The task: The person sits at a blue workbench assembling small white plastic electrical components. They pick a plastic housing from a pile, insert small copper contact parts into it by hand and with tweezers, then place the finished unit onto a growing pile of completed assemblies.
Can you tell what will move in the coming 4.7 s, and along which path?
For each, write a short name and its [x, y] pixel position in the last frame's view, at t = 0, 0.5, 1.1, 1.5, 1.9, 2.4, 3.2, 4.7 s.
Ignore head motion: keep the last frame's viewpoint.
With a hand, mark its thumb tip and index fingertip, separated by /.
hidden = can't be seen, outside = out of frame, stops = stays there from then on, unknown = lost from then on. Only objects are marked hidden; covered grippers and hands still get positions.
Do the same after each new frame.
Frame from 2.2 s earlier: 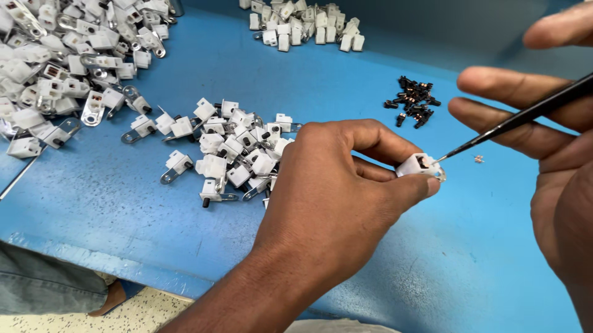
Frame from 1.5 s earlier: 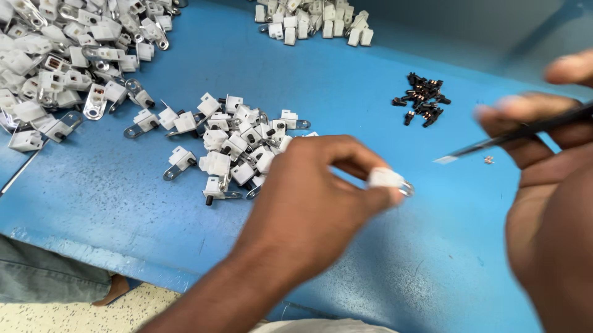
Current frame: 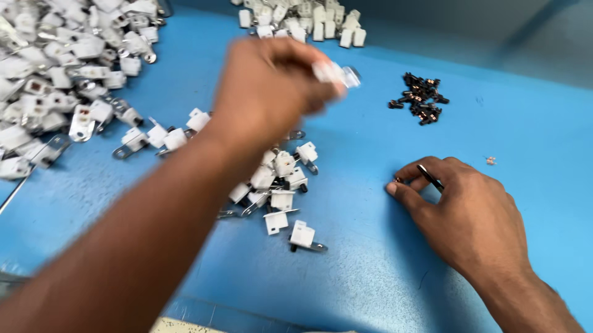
black tweezers: [432, 179] [546, 181] [504, 190] [521, 159] [523, 133] [501, 130] [406, 102] [454, 140]
white housing with metal tab: [334, 74] [417, 171] [408, 174] [406, 177] [416, 176] [390, 185] hidden hidden
black plunger with copper contact: [398, 180] [428, 153] [407, 165] [407, 169] [417, 169] hidden hidden hidden
left hand: [331, 95]/[324, 78] [438, 193]/[423, 182] [416, 198]/[396, 180] [424, 201]/[405, 184] [441, 199]/[420, 182] [404, 204]/[388, 197] [292, 126]/[280, 128] [307, 6]/[309, 26]
right hand: [399, 197]/[408, 189] [452, 166]/[443, 155] [494, 173]/[467, 175] [574, 134]/[531, 146] outside/[533, 97] [467, 128]/[460, 126] [401, 119]/[408, 118] [422, 147]/[435, 154]

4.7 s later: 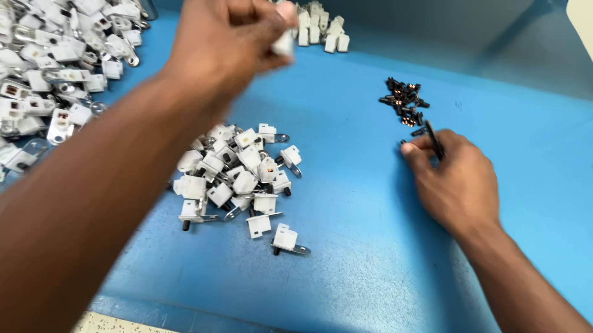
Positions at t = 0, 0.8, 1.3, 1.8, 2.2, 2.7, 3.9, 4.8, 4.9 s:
black tweezers: [435, 143] [509, 167] [465, 206] [474, 174] [268, 201] hidden outside [456, 205] [454, 195]
white housing with metal tab: [283, 43] [338, 189] [338, 217] [241, 207] [212, 256] [209, 274] [520, 279] [138, 198] [133, 197]
black plunger with copper contact: [405, 143] [392, 157] [369, 194] [260, 194] [203, 254] [201, 275] [500, 249] hidden hidden
left hand: [289, 13]/[292, 32] [363, 192]/[353, 186] [378, 229]/[366, 229] [272, 238]/[283, 215] [190, 321]/[226, 287] outside/[223, 306] [555, 302]/[502, 264] [139, 169]/[125, 177] [136, 171]/[115, 181]
right hand: [405, 150]/[418, 157] [421, 169]/[424, 159] [385, 217]/[383, 179] [503, 79]/[462, 102] unknown

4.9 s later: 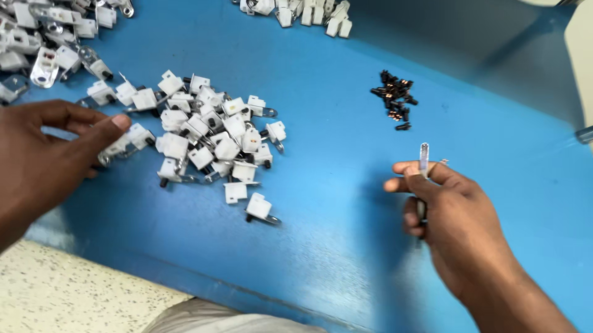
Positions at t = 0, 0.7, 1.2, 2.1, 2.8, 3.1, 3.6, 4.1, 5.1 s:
black tweezers: [423, 192] [421, 138] [404, 159] [426, 121] [425, 215] [511, 81] [455, 99] [489, 95] [409, 102]
white housing with metal tab: hidden hidden [285, 17] [316, 125] [321, 153] [328, 151] [340, 160] [263, 141] [103, 131]
white housing with metal tab: hidden hidden hidden [238, 13] [238, 13] [238, 13] [238, 13] [238, 13] [258, 18]
black plunger with copper contact: [403, 127] hidden hidden [350, 109] [336, 149] [345, 149] [359, 158] hidden hidden
left hand: [120, 125]/[98, 133] [240, 16]/[228, 15] [300, 37]/[284, 22] [334, 148]/[329, 145] [339, 175]/[333, 165] [337, 178]/[331, 171] [356, 187]/[347, 176] [289, 157]/[287, 144] [266, 27]/[246, 16]
right hand: [412, 170]/[395, 175] [395, 145]/[401, 147] [371, 160]/[384, 163] [360, 120]/[362, 113] [426, 173]/[410, 184] outside/[535, 22] [515, 39]/[433, 58] [503, 67]/[484, 65] [388, 122]/[403, 120]

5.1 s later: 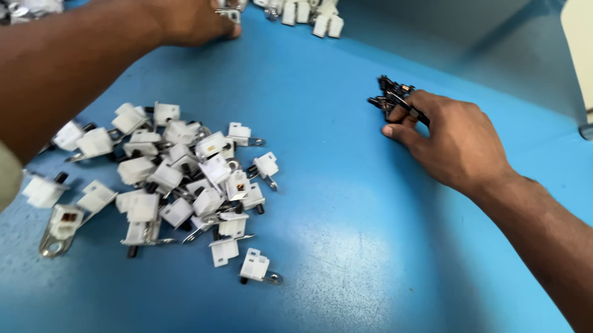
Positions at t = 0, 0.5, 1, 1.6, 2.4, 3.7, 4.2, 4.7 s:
black tweezers: [410, 109] [410, 113] [473, 184] [539, 129] [487, 160] [436, 183] [428, 184] [425, 181]
white housing with metal tab: [230, 16] outside [337, 205] [344, 215] [328, 230] hidden hidden hidden
black plunger with copper contact: hidden [393, 126] [366, 174] [362, 199] hidden hidden hidden hidden
left hand: [241, 26]/[215, 13] [266, 12]/[260, 16] [365, 229]/[353, 203] [349, 233]/[345, 213] [338, 237]/[327, 225] [342, 15]/[330, 12] [325, 20]/[322, 17] [332, 87]/[328, 74]
right hand: [388, 133]/[403, 128] [389, 127]/[389, 118] [387, 200]/[382, 169] outside/[535, 111] [492, 151]/[475, 137] [396, 189]/[407, 185] [388, 197]/[402, 195] [400, 200]/[405, 199]

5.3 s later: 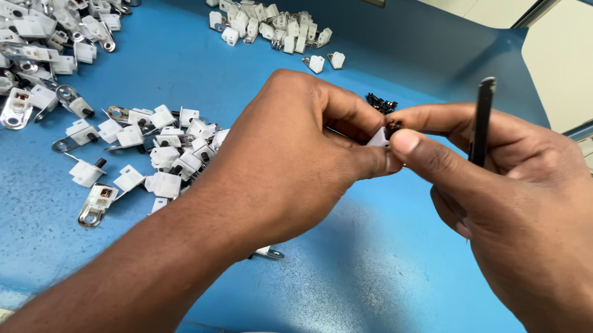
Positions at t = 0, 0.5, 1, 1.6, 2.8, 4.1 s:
black tweezers: [480, 139] [522, 119] [478, 91] [457, 106] [408, 149] [438, 178]
white housing with metal tab: [380, 140] [379, 145] [384, 145] [378, 154] hidden hidden
white housing with metal tab: [315, 64] [315, 64] [315, 64] [315, 64] [315, 64] [358, 112]
black plunger with copper contact: [393, 128] [379, 138] [388, 137] hidden hidden hidden
black plunger with copper contact: hidden hidden hidden hidden [383, 156] [369, 108]
left hand: [398, 162]/[391, 154] [387, 165]/[379, 145] [390, 166]/[384, 150] [393, 170]/[387, 157] [282, 60]/[278, 48] [365, 134]/[355, 119]
right hand: [414, 143]/[405, 133] [568, 53]/[497, 73] [566, 10]/[469, 60] [513, 49]/[420, 110] [383, 164]/[392, 160] [412, 155]/[396, 158]

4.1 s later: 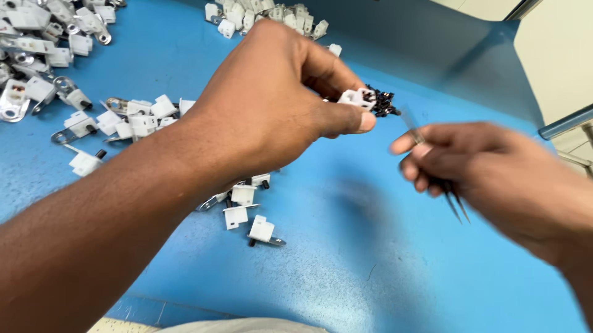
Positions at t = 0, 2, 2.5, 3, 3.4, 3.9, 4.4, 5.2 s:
black tweezers: [435, 166] [388, 150] [386, 158] [400, 142] [428, 152] [465, 99] [438, 110] [374, 138]
white housing with metal tab: [334, 50] [335, 60] [337, 55] [319, 154] [331, 161] [330, 163] [335, 162] [88, 93]
black plunger with copper contact: hidden hidden [359, 166] [347, 144] [351, 151] [342, 161] [349, 158] hidden
left hand: [364, 121]/[354, 107] [335, 57]/[330, 57] [337, 64]/[329, 58] [332, 169]/[328, 165] [353, 179]/[345, 174] [336, 187]/[324, 178] [351, 183]/[338, 171] [125, 105]/[108, 80]
right hand: [410, 144]/[394, 147] [358, 168]/[375, 167] [357, 178]/[372, 174] [359, 151]/[362, 149] [373, 169]/[374, 148] [502, 82]/[466, 89] [451, 52]/[429, 58] [353, 154]/[361, 148]

